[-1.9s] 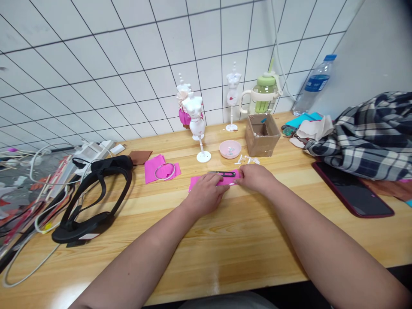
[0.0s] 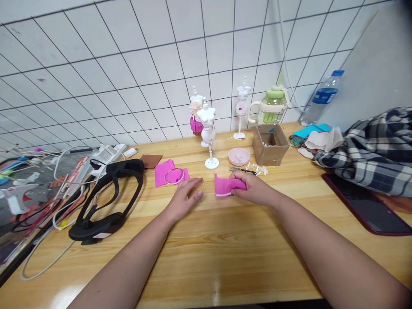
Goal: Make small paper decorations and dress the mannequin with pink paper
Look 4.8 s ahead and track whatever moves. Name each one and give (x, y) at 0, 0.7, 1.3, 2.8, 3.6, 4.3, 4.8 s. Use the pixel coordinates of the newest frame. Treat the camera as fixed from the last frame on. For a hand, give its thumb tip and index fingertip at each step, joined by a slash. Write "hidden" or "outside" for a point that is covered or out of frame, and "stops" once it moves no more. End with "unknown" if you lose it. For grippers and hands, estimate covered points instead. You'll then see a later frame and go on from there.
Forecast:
pink paper strip with taped edge: (229, 185) (223, 194) (219, 179) (214, 189) (211, 186) stops
white tape backing strip: (224, 195) (223, 208) (222, 186) (218, 190) (218, 187) (214, 187) (219, 187)
left hand: (202, 191)/(202, 179) (210, 211)/(216, 206) (206, 193)/(206, 192) (213, 199)/(212, 202) (214, 198)/(214, 201) (209, 196)/(210, 197) (210, 199)/(211, 203)
right hand: (233, 192)/(232, 189) (235, 197)/(230, 186) (241, 173)/(243, 158) (217, 199)/(216, 200) (219, 196)/(219, 199) (215, 199)/(209, 197) (217, 198)/(216, 200)

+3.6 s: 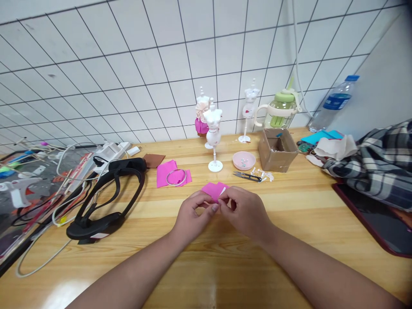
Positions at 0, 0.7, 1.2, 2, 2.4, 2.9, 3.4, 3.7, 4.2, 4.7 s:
white tape backing strip: (222, 192) (218, 192) (223, 192) (225, 190) (216, 201) (219, 189) (218, 193) (220, 193) stops
right hand: (222, 202)/(222, 204) (218, 205)/(212, 202) (220, 204)/(219, 205) (221, 205)/(225, 210) (221, 202)/(223, 205) (219, 202)/(217, 201) (218, 205)/(212, 202) (218, 204)/(212, 201) (219, 203)/(218, 205) (219, 201)/(214, 202)

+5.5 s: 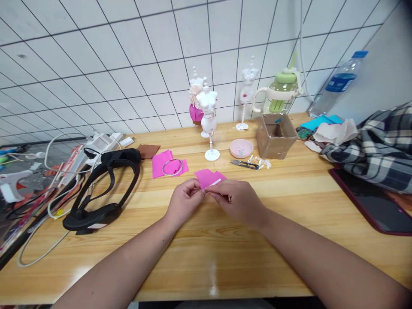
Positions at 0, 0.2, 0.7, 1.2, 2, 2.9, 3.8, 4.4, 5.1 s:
pink paper strip with taped edge: (209, 179) (209, 178) (208, 180) (209, 178) (206, 178) (205, 185) (214, 189) stops
white tape backing strip: (215, 183) (215, 183) (218, 182) (218, 182) (260, 145) hidden hidden hidden hidden
left hand: (208, 190)/(205, 194) (206, 191)/(207, 192) (209, 193)/(207, 199) (207, 189)/(209, 185) (188, 186)/(189, 184) (185, 187)/(187, 185) (209, 200)/(214, 193) (206, 194)/(208, 192) (206, 193)/(204, 193)
right hand: (213, 194)/(204, 192) (213, 196)/(204, 191) (216, 193)/(214, 195) (222, 182)/(222, 184) (265, 147)/(265, 147) (220, 186)/(214, 170) (224, 202)/(220, 191) (225, 193)/(226, 195) (227, 191)/(225, 191)

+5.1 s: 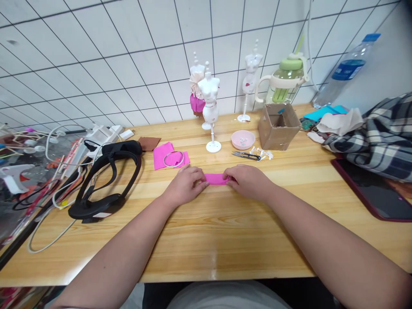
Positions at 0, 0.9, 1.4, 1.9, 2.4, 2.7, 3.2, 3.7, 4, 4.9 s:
pink paper strip with taped edge: (216, 179) (215, 179) (216, 178) (220, 176) (219, 176) (217, 176) (218, 176) (219, 172) (215, 162) (216, 170)
left hand: (208, 183)/(206, 183) (208, 183)/(202, 179) (207, 180)/(195, 151) (223, 202)/(221, 173) (208, 179)/(210, 173) (207, 178)/(204, 163) (208, 174)/(199, 152) (204, 168)/(198, 158) (217, 176)/(224, 181) (215, 179)/(219, 182)
right hand: (229, 181)/(226, 181) (230, 181)/(230, 180) (235, 182)/(233, 180) (239, 180)/(241, 182) (234, 179)/(234, 181) (234, 180)/(237, 180) (232, 184)/(236, 180) (238, 172)/(238, 173) (229, 171)/(230, 174) (220, 177)/(218, 176)

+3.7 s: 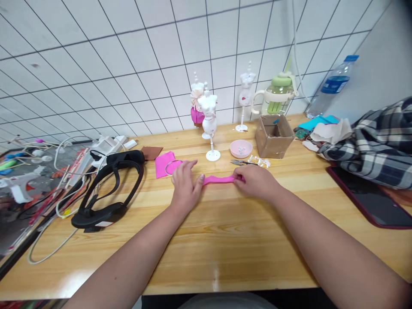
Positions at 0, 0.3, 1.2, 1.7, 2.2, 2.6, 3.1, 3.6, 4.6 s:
pink paper strip with taped edge: (218, 180) (214, 170) (215, 178) (217, 181) (216, 183) (217, 182) (216, 182) (218, 187) (215, 183)
white tape backing strip: hidden hidden (215, 188) (216, 195) (216, 199) (216, 196) (218, 197) (216, 200) (213, 195)
left hand: (204, 177)/(199, 166) (217, 184)/(223, 189) (214, 187)/(219, 190) (215, 190)/(217, 197) (216, 191)/(218, 199) (215, 190)/(218, 196) (216, 191)/(219, 197) (216, 192)/(217, 199) (213, 188)/(213, 197)
right hand: (237, 180)/(237, 181) (228, 179)/(229, 182) (220, 185)/(217, 184) (219, 188)/(218, 189) (219, 190)/(221, 191) (219, 188)/(218, 188) (221, 188)/(221, 190) (220, 191)/(220, 192) (218, 188)/(217, 189)

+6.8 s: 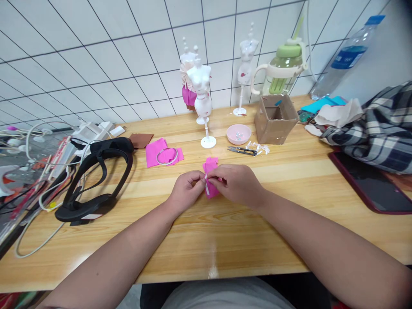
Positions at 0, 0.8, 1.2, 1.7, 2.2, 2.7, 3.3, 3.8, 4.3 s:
pink paper strip with taped edge: (211, 176) (213, 178) (212, 179) (212, 177) (211, 174) (211, 175) (210, 185) (206, 188) (206, 186)
white tape backing strip: (207, 185) (210, 189) (210, 190) (204, 176) (207, 181) (209, 179) (212, 176) (223, 164) (225, 164)
left hand: (206, 180)/(206, 189) (210, 182)/(210, 191) (211, 181)/(210, 191) (203, 178)/(204, 185) (206, 179)/(207, 186) (208, 183)/(208, 190) (206, 185)/(204, 193) (200, 183)/(197, 192) (199, 180)/(196, 191)
right hand: (212, 180)/(210, 181) (213, 180)/(213, 182) (213, 180)/(212, 182) (211, 180)/(205, 178) (212, 179)/(210, 179) (214, 182)/(214, 183) (217, 178)/(219, 179) (232, 164)/(232, 164) (236, 162)/(236, 162)

